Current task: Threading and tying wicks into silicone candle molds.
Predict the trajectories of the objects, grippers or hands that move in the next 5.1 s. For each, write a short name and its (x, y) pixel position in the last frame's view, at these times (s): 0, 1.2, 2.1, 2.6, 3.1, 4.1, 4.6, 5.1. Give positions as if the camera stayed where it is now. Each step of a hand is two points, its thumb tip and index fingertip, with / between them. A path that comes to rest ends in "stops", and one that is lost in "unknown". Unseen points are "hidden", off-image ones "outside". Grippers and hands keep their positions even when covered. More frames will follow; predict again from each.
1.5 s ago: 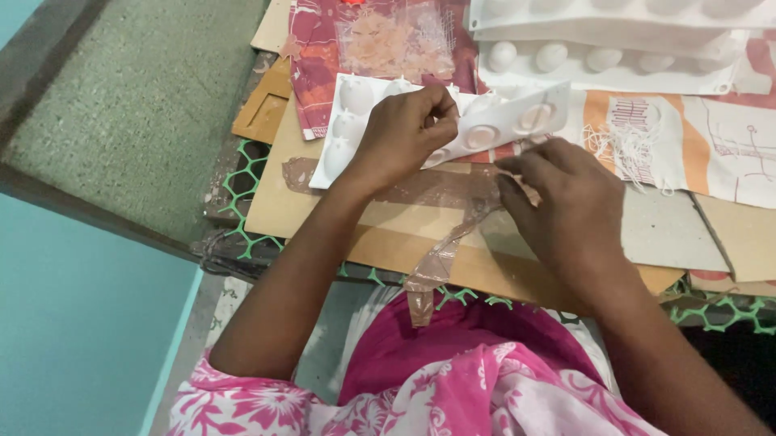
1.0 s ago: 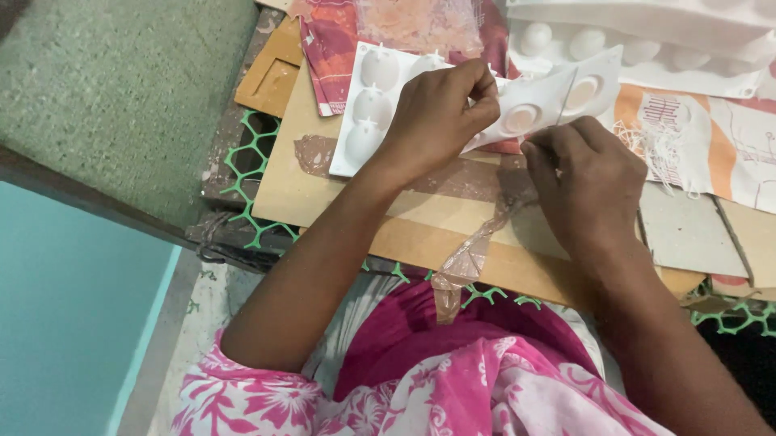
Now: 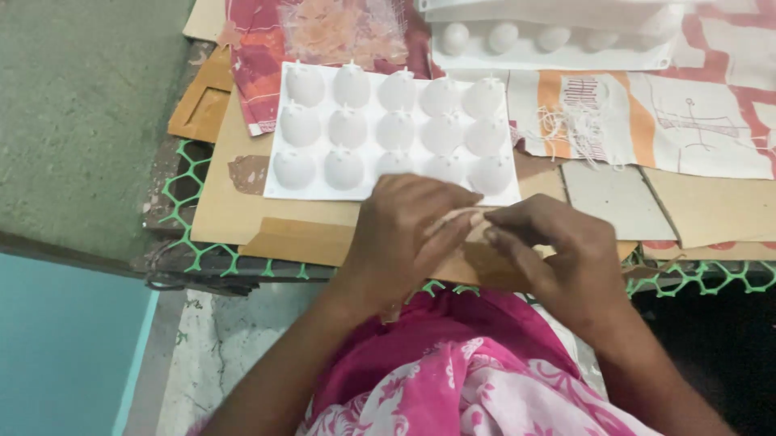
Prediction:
long metal needle: (470, 214) hidden (463, 220) (458, 209) (467, 201) (468, 230) stops
short white wick: hidden (590, 152) (526, 209) (495, 240) (487, 253) (492, 230) (492, 232) (485, 231)
left hand: (473, 218)/(471, 205) (447, 244)/(451, 219) (455, 250)/(474, 234) (495, 255)/(479, 237) (476, 238)/(475, 226) (482, 265)/(468, 239) (484, 268)/(463, 246) (485, 270)/(461, 245)
right hand: (495, 237)/(498, 216) (606, 143)/(611, 141) (562, 205)/(553, 195) (505, 249)/(522, 193) (499, 240)/(477, 232) (491, 216)/(488, 215) (490, 221)/(487, 218) (486, 221)/(483, 211)

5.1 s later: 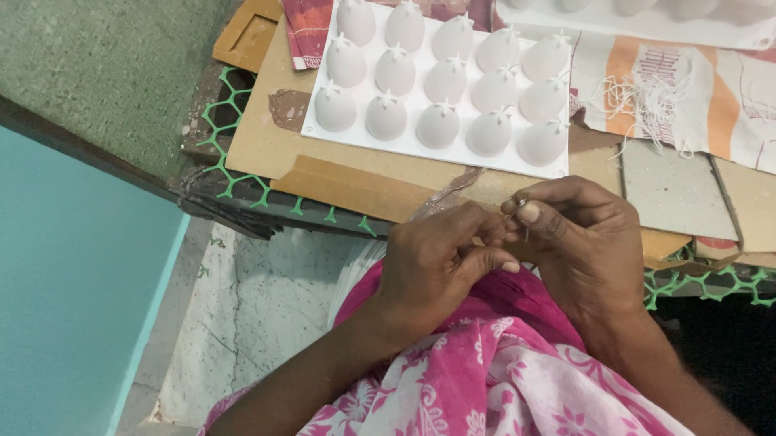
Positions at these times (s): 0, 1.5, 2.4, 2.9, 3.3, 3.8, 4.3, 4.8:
white silicone candle mold: (443, 86) (443, 86) (443, 86) (443, 86) (443, 86) (443, 86) (476, 36) (493, 19)
long metal needle: (509, 214) (502, 216) (614, 84) (521, 66) (480, 100) (456, 104) hidden hidden
short white wick: (525, 218) (519, 218) (731, 57) (584, 45) (518, 85) (469, 93) (441, 21) outside
left hand: (519, 262)/(497, 230) (502, 211)/(498, 209) (455, 84)/(445, 79) (441, 126)/(439, 109) (443, 122)/(438, 113) (445, 117)/(435, 108) outside/(426, 15) outside/(426, 6)
right hand: (528, 207)/(527, 195) (515, 221)/(551, 173) (704, 81)/(712, 76) (606, 16)/(618, 12) (528, 71)/(544, 63) (473, 115)/(481, 82) (490, 109)/(487, 60) (471, 56)/(483, 35)

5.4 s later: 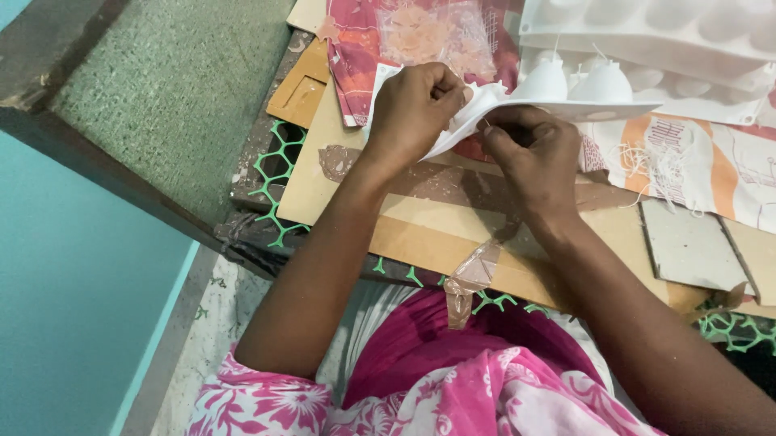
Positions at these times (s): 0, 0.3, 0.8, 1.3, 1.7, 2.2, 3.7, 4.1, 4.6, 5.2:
white silicone candle mold: (497, 99) (501, 98) (506, 109) (475, 143) stops
long metal needle: (487, 122) (497, 151) (512, 198) (526, 244) (566, 242) (567, 234) (544, 250) (559, 240) stops
short white wick: (467, 88) (471, 91) (468, 97) (479, 167) (486, 166) (477, 161) stops
short white wick: hidden hidden hidden hidden hidden hidden (662, 199) (576, 251) (561, 275) (565, 252)
left hand: (469, 90)/(457, 96) (471, 96)/(464, 100) (470, 104)/(457, 103) (473, 165)/(470, 152) (494, 164)/(492, 158) (489, 143)/(486, 143) (546, 267)/(545, 257) (557, 257)/(551, 239) (559, 253)/(550, 243) (551, 254)/(545, 243)
right hand: (489, 130)/(486, 119) (479, 127)/(478, 118) (499, 147)/(507, 158) (542, 268)/(566, 270) (597, 279)/(603, 274) (591, 275)/(596, 272) (671, 184)/(665, 173) (595, 248)/(590, 212) (575, 243)/(549, 244) (572, 236)/(569, 229)

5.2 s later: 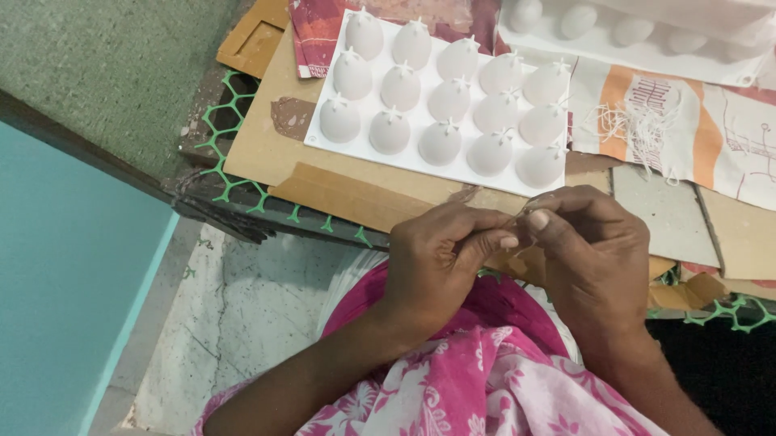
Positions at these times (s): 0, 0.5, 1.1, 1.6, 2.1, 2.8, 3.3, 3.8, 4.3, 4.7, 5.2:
short white wick: (530, 233) (525, 233) (520, 219) (517, 215) (521, 221) (527, 232) (523, 231) (522, 231) (520, 231) (524, 238) (524, 238)
right hand: (538, 216)/(537, 208) (531, 218)/(529, 212) (527, 218)/(524, 210) (520, 220)/(520, 213) (523, 218)/(526, 203) (527, 213)/(525, 211) (524, 215)/(524, 211) (526, 215)/(525, 210) (526, 214)/(519, 210) (527, 214)/(518, 216) (527, 212)/(519, 208)

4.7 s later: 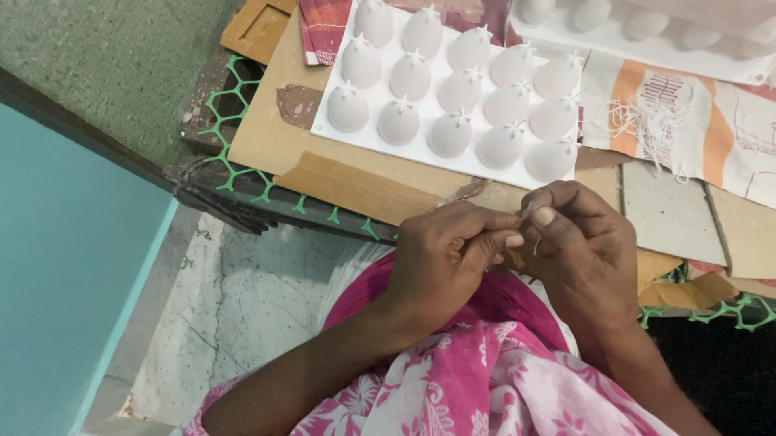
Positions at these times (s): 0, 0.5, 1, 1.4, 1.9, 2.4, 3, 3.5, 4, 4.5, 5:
long metal needle: (521, 216) (521, 216) (522, 215) (522, 215) (520, 215) (522, 215) hidden hidden hidden (506, 75) (536, 67)
short white wick: (536, 237) (536, 238) (535, 237) (537, 237) (528, 213) (532, 211) (542, 237) (532, 229) (518, 217) (545, 49) (566, 35)
left hand: (517, 234)/(517, 219) (521, 237)/(514, 223) (518, 235)/(513, 221) (520, 234)/(511, 224) (518, 235)/(511, 223) (517, 234)/(513, 223) (526, 233)/(514, 217) (523, 233)/(513, 216) (505, 218)/(497, 208) (430, 119)/(424, 102) (483, 70)/(481, 73)
right hand: (540, 213)/(531, 215) (541, 211)/(532, 207) (541, 212)/(533, 207) (543, 213)/(536, 209) (541, 216)/(533, 208) (531, 216)/(562, 196) (524, 233)/(581, 202) (525, 235)/(575, 206) (532, 235)/(535, 214) (562, 46)/(573, 41) (592, 25)/(595, 34)

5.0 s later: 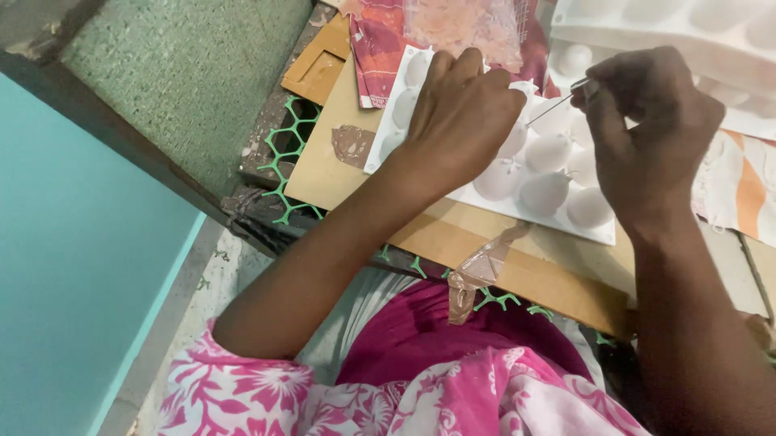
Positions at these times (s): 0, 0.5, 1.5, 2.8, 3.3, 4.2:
white silicone candle mold: (503, 143) (503, 143) (518, 124) (530, 118) (536, 131) (507, 143)
long metal needle: (553, 108) (555, 113) (516, 64) hidden hidden (567, 263)
short white wick: (580, 82) (587, 95) (523, 45) (477, 48) (498, 74) (518, 126)
left hand: (502, 109)/(500, 112) (511, 124)/(506, 121) (497, 88)/(485, 83) (487, 78)/(479, 87) (492, 87)/(480, 87) (574, 263)/(574, 256)
right hand: (602, 74)/(605, 82) (607, 91)/(612, 96) (514, 240)/(520, 217) (538, 175)/(538, 169) (573, 230)/(575, 230) (572, 291)/(565, 287)

